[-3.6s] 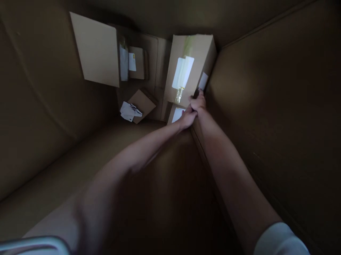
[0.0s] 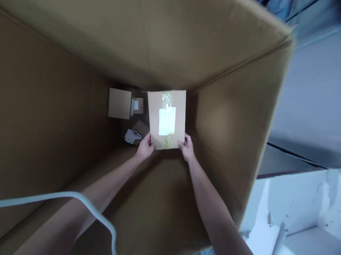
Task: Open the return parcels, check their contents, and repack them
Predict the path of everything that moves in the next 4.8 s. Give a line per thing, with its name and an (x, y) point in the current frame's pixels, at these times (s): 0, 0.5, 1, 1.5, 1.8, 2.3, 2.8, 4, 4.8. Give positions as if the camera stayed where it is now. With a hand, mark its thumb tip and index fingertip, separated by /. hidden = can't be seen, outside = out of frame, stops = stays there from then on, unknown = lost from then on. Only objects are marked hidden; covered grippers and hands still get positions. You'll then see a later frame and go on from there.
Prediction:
taped cardboard parcel with white labels: (167, 120) (165, 165) hidden hidden outside outside outside outside outside
left hand: (157, 144)/(155, 130) (123, 230)/(126, 187) unknown
right hand: (178, 143)/(183, 136) (182, 233)/(191, 206) unknown

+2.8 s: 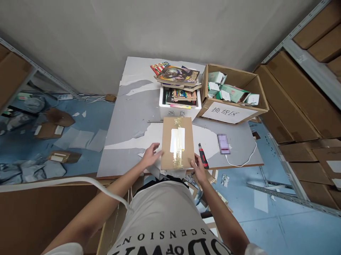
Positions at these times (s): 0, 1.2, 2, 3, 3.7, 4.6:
taped cardboard parcel with white labels: (177, 144) (169, 144) (167, 144) (170, 147) (170, 145) (171, 150)
left hand: (163, 151)/(161, 144) (143, 154)/(141, 152) (144, 164)/(143, 155) (147, 146)/(147, 150) (145, 143)/(146, 147) (145, 152)/(144, 153)
right hand: (193, 161)/(194, 155) (192, 135)/(192, 134) (190, 167)/(194, 154) (193, 148)/(191, 149) (196, 144)/(192, 145) (196, 150)/(196, 153)

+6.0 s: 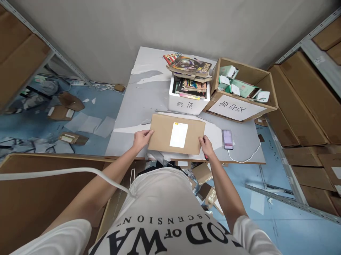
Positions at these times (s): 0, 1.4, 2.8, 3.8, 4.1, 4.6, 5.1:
red and black utility knife: hidden hidden (220, 143) (166, 129) (167, 129) (171, 128) (167, 128)
left hand: (153, 132)/(153, 132) (153, 133)/(152, 132) (154, 128)/(151, 124) (167, 147)/(168, 139) stops
right hand: (199, 138)/(199, 140) (200, 139)/(199, 141) (217, 142)/(217, 143) (176, 132)/(162, 130) (177, 133)/(165, 130) (185, 131)/(169, 127) (178, 130)/(163, 129)

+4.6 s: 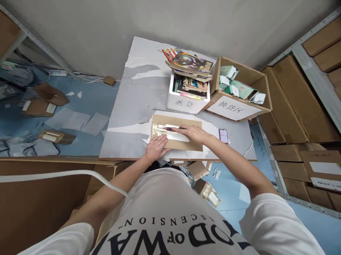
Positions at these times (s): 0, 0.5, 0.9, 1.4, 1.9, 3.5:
red and black utility knife: (175, 129) (171, 129) (176, 130) (212, 138) (227, 145) (213, 147)
left hand: (169, 148)/(170, 138) (170, 149)/(170, 139) (171, 149)/(171, 140) (170, 149)/(172, 139) (171, 148)/(173, 139) (174, 151)/(174, 124)
right hand: (188, 132)/(172, 128) (182, 130)/(166, 129) (188, 133)/(172, 131) (226, 141)/(207, 137) (241, 151)/(226, 142) (218, 152)/(216, 145)

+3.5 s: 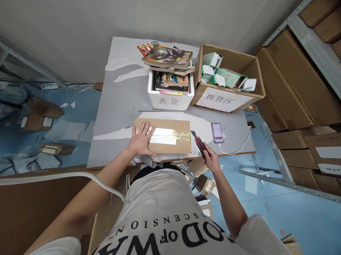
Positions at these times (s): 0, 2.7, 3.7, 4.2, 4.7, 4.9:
red and black utility knife: (201, 146) (208, 157) (198, 146) stops
left hand: (156, 156)/(154, 127) (163, 158)/(159, 132) (150, 159)/(150, 147) (131, 122)/(131, 117) (130, 124)/(131, 121) (126, 138)/(126, 134)
right hand: (204, 151)/(204, 143) (208, 162)/(212, 157) (199, 133)/(205, 125) (184, 151)/(191, 142) (190, 142)/(190, 139) (192, 120)/(191, 120)

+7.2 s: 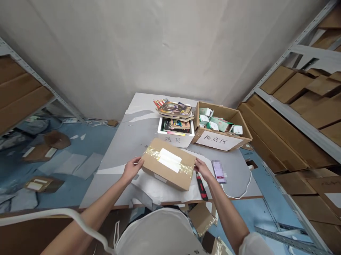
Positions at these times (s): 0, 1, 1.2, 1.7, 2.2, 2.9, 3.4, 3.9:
taped cardboard parcel with white labels: (168, 164) (163, 167) (163, 169) (163, 169) (162, 170) (162, 169) (162, 168) (163, 167)
red and black utility knife: (201, 186) (201, 183) (204, 177) (197, 176) (200, 175) (198, 173) (201, 191) (205, 182)
left hand: (144, 160)/(143, 158) (171, 182)/(166, 160) (172, 184)/(166, 162) (172, 186)/(166, 162) (170, 188)/(166, 162) (172, 187)/(166, 162) (172, 185)/(166, 161) (172, 183)/(169, 164)
right hand: (194, 159)/(190, 158) (202, 191)/(204, 185) (206, 182)/(205, 175) (199, 180)/(198, 172) (202, 180)/(201, 171) (202, 180)/(198, 169) (201, 201)/(194, 191) (207, 188)/(211, 180)

